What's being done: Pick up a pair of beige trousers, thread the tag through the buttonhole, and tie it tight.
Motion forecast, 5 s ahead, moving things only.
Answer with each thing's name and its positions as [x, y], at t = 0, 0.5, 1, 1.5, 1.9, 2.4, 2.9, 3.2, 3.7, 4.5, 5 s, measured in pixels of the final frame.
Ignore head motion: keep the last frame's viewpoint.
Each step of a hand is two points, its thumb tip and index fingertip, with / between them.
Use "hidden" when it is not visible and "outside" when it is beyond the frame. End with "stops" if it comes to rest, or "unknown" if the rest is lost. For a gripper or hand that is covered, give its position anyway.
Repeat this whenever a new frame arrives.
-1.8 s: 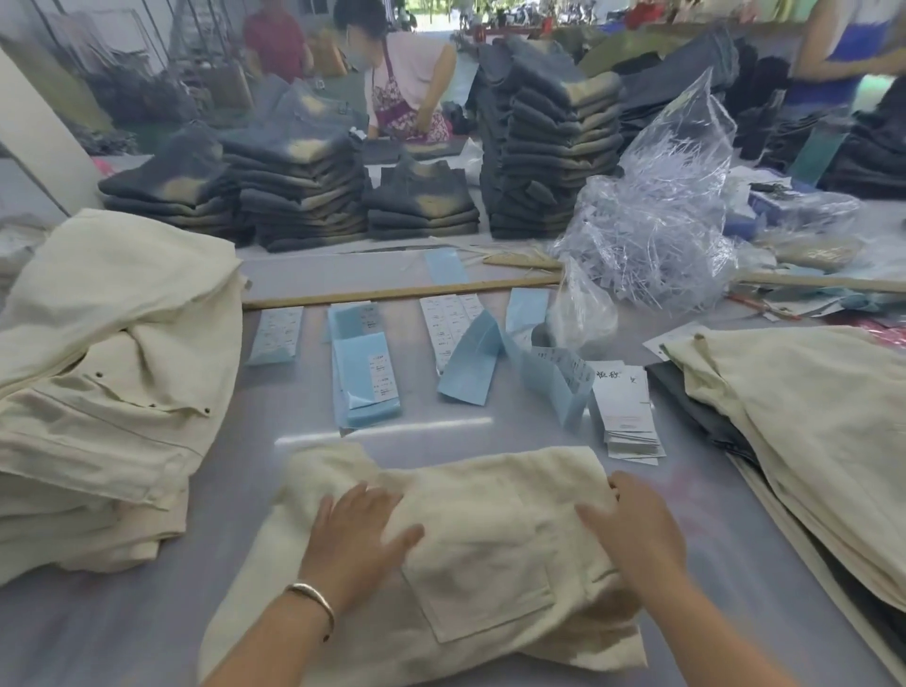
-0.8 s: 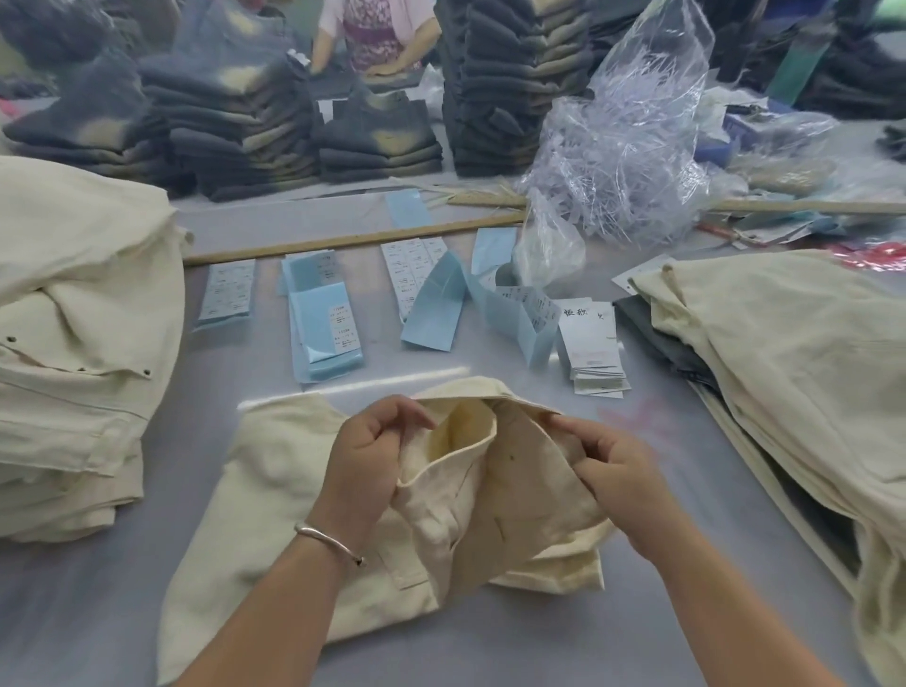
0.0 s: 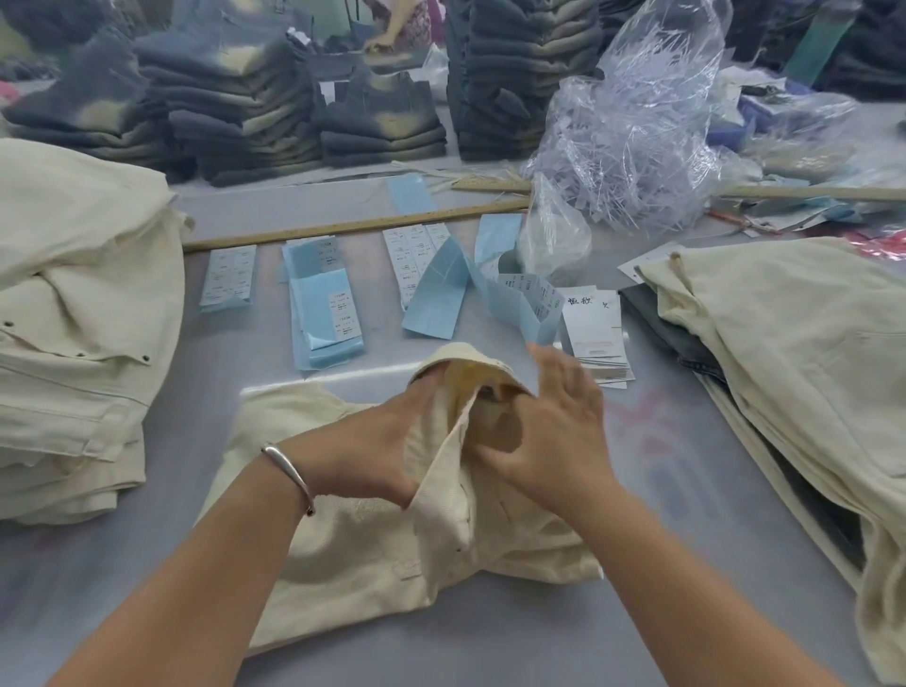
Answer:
beige trousers: [389, 517] [383, 508] [380, 505] [374, 505] [368, 514] [370, 512] [369, 514] [370, 513] stops
left hand: [451, 506]/[472, 365] [388, 431]/[415, 337] [389, 439]/[415, 333] [512, 469]/[538, 447] [502, 472]/[503, 464] [511, 487]/[508, 499] [519, 481]/[488, 507] [516, 456]/[475, 503] [506, 475]/[518, 474] [505, 460]/[514, 478] [508, 482]/[488, 495]
right hand: [473, 432]/[496, 412] [490, 466]/[484, 473] [524, 506]/[519, 523] [524, 472]/[533, 471] [541, 517]/[538, 523] [504, 511]/[530, 512] [514, 509]/[519, 482] [506, 494]/[500, 478] [506, 447]/[512, 470] [519, 451]/[516, 451] [543, 474]/[539, 465]

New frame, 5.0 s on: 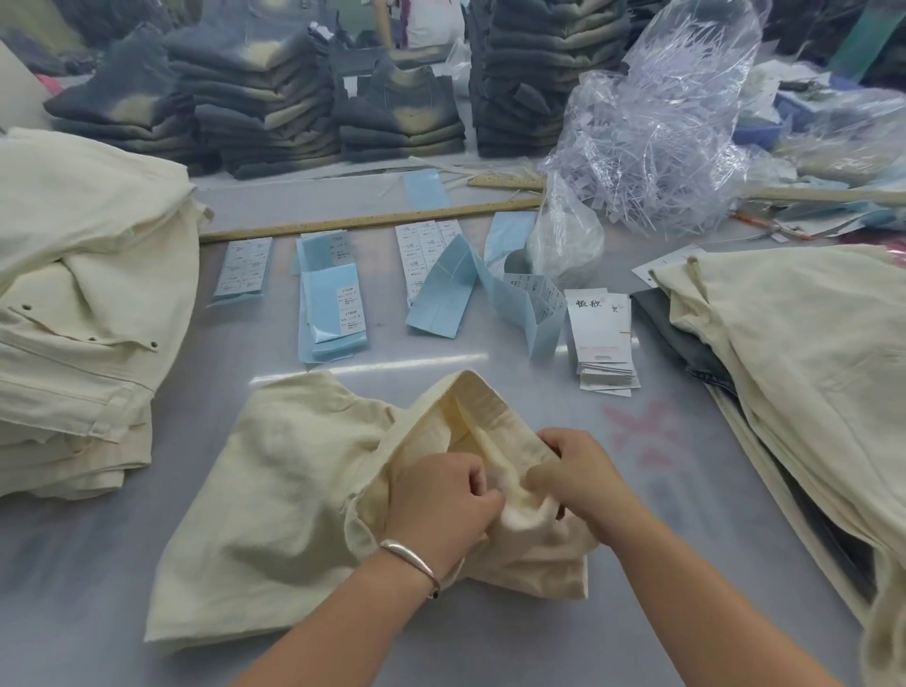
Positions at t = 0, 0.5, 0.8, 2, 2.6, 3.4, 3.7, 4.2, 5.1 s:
beige trousers: [364, 506] [375, 503] [392, 505] [373, 476] stops
small white size sticker: [348, 297] [348, 297] [348, 297] [348, 297] [348, 297] [339, 299] [335, 297] [392, 301] [556, 417]
left hand: [494, 486]/[471, 498] [478, 399]/[475, 419] [322, 341]/[324, 343] [344, 314]/[335, 295] [337, 317]/[335, 309] [333, 313]/[336, 312] [326, 324]/[334, 306] [356, 281]/[364, 286] [552, 411]/[547, 416]
right hand: [533, 481]/[530, 471] [562, 437]/[552, 403] [457, 411]/[444, 405] [341, 315]/[347, 297] [350, 313]/[350, 309] [338, 314]/[336, 313] [343, 310]/[339, 311] [399, 284]/[393, 274] [566, 318]/[614, 301]

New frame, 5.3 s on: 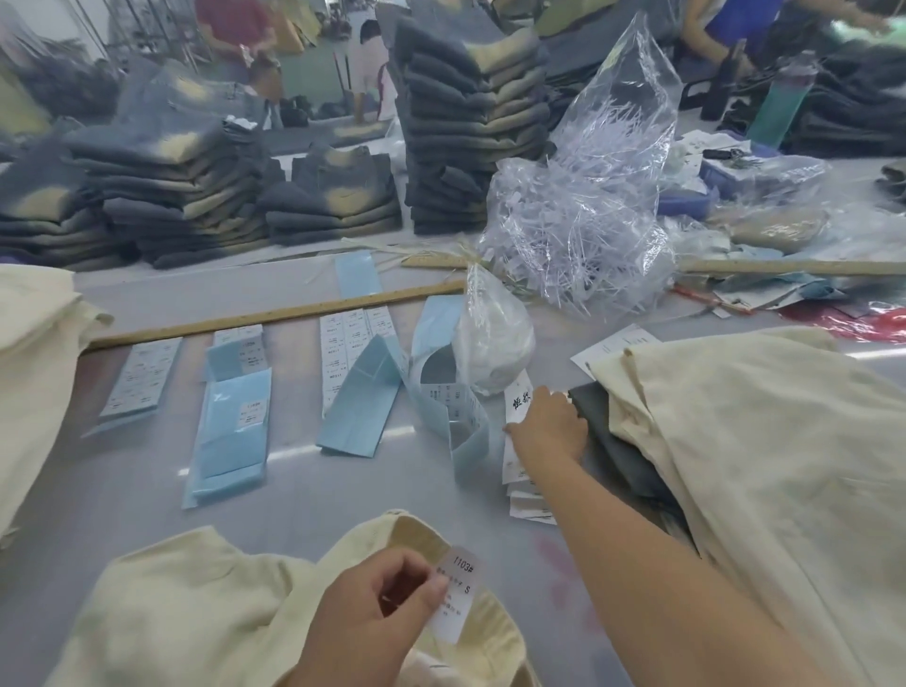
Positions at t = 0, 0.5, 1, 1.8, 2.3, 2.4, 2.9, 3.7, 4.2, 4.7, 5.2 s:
small white size sticker: [454, 593] [427, 569] [427, 629] [442, 637] [419, 677] [419, 654] [414, 621] [378, 619] hidden hidden hidden
white printed hang tag: [520, 422] [469, 519] [437, 589] [455, 591] [438, 635] [435, 612] [422, 578] [391, 584] [398, 541] [408, 522] [393, 532]
left hand: [443, 587]/[437, 606] [415, 573]/[420, 566] [421, 627]/[415, 623] [440, 655]/[342, 508] [407, 594]/[442, 591] [396, 575]/[435, 582] [428, 590]/[429, 560] [370, 546]/[379, 537] [379, 544]/[397, 518] [392, 508]/[405, 484] [379, 519]/[391, 494]
right hand: [510, 418]/[536, 402] [500, 535]/[489, 518] [470, 600]/[442, 588] [467, 611]/[464, 601] outside/[431, 612] [418, 650]/[426, 635] [431, 610]/[431, 625] [395, 617]/[409, 654] [507, 347]/[490, 333] [491, 343]/[509, 341] [497, 340]/[504, 339]

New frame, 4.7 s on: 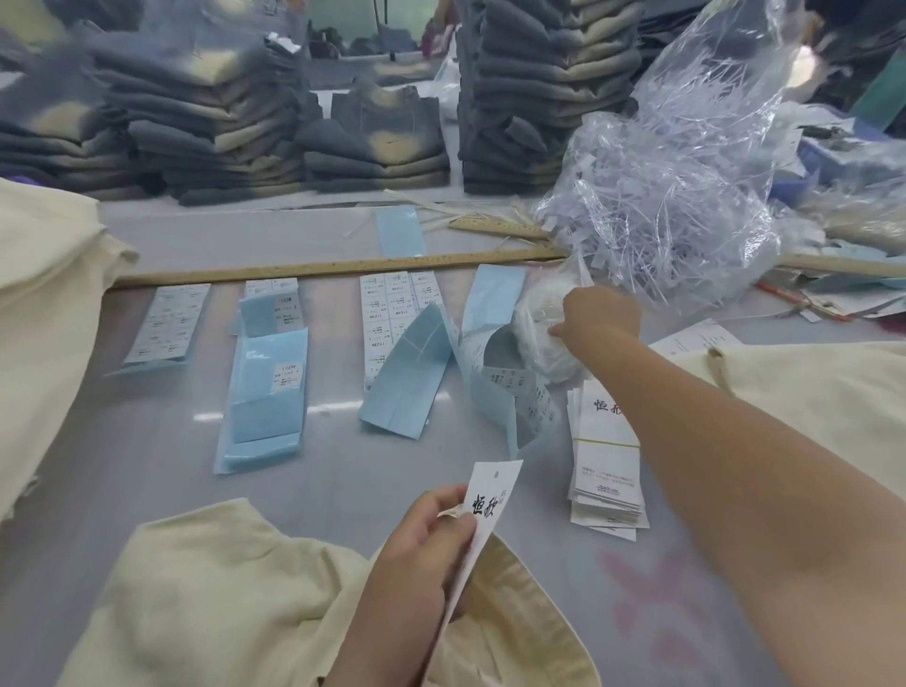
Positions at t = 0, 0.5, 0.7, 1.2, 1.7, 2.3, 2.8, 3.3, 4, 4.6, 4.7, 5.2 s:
white printed hang tag: [476, 527] [457, 534] [456, 539] [461, 548] [434, 651] outside outside outside outside outside outside outside
thin white tag string: hidden hidden [561, 317] [559, 290] [554, 384] outside outside outside outside outside outside outside
left hand: [462, 513]/[485, 491] [445, 522]/[467, 499] [443, 525]/[466, 507] [451, 535]/[474, 518] [479, 548]/[490, 554] outside outside outside outside outside outside outside
right hand: [558, 327]/[579, 326] [565, 323]/[572, 323] [560, 314]/[562, 317] [560, 281]/[569, 292] [561, 350]/[558, 368] [619, 621]/[652, 670] outside outside outside outside outside outside

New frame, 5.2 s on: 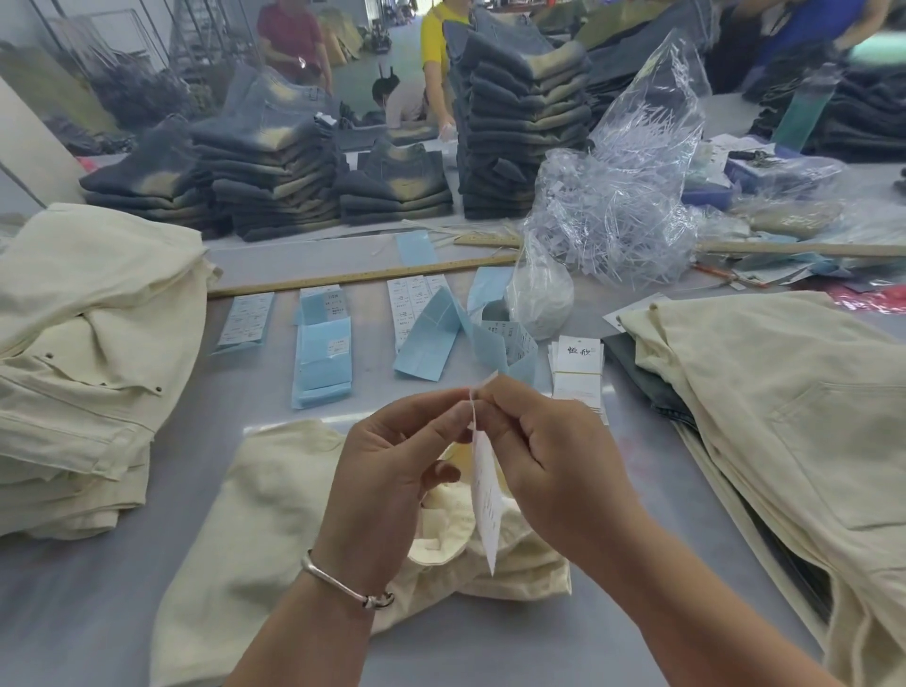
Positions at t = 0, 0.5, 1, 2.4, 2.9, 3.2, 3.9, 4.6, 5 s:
beige trousers: [351, 528] [351, 528] [351, 528] [359, 532] [350, 535] [349, 533] [346, 532] [335, 527] [328, 524]
white printed hang tag: [486, 489] [525, 490] [508, 508] [495, 461] [479, 464] [489, 463] [490, 470] [499, 464] [466, 462]
thin white tag string: [473, 401] [481, 420] [488, 425] [431, 505] [439, 514] [440, 509] [444, 508] [438, 488] [441, 481]
left hand: [472, 414]/[479, 395] [460, 411]/[468, 421] [391, 383]/[403, 397] [421, 533]/[432, 509] [427, 515]/[421, 518] [428, 515]/[431, 509] [438, 513]/[436, 515] [414, 460]/[426, 474] [411, 437]/[412, 440]
right hand: [478, 399]/[475, 423] [493, 430]/[498, 441] [569, 428]/[569, 419] [429, 494]/[431, 507] [457, 522]/[456, 547] [453, 530]/[453, 553] [445, 522]/[438, 539] [456, 500]/[444, 498] [473, 485]/[477, 480]

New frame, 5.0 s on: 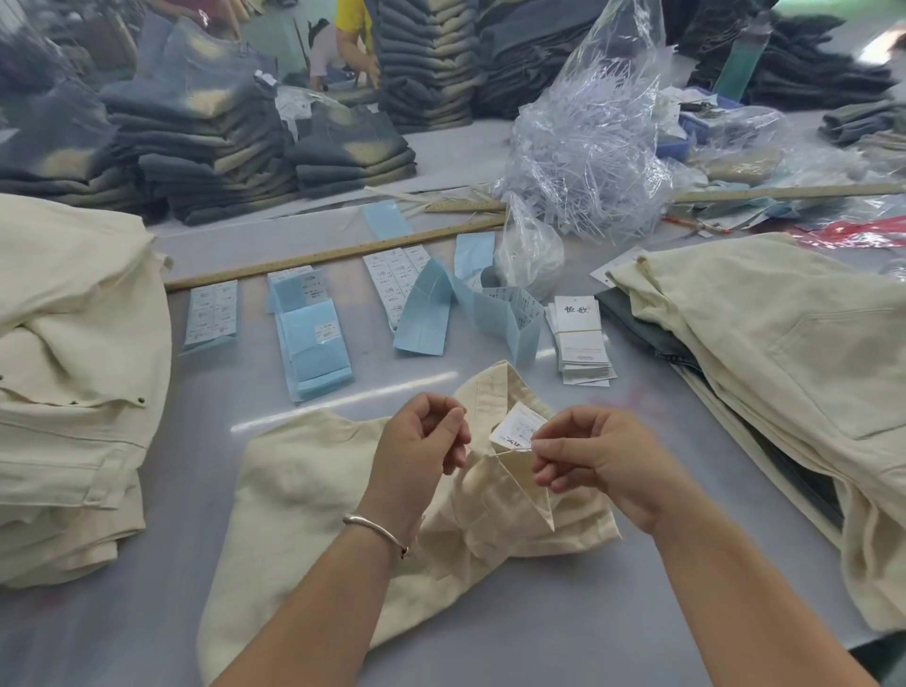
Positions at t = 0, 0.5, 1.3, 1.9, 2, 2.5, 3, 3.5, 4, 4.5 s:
thin white tag string: [498, 452] [502, 441] [503, 455] [505, 460] [505, 459] [506, 461] [505, 461] [508, 471] [484, 466] hidden
left hand: [457, 413]/[461, 415] [486, 443]/[494, 435] [494, 444]/[493, 431] [501, 453]/[488, 431] [497, 454]/[489, 432] [502, 453]/[490, 434] [499, 457]/[497, 437] [507, 473]/[496, 457] [398, 453]/[391, 447] [302, 524]/[184, 524]
right hand: [532, 451]/[535, 446] [531, 438]/[513, 421] [516, 457]/[508, 443] [511, 457]/[510, 447] [512, 458]/[509, 445] [518, 459]/[512, 450] [512, 461]/[512, 451] [509, 471]/[522, 455] [568, 436]/[578, 432] [479, 479]/[542, 396]

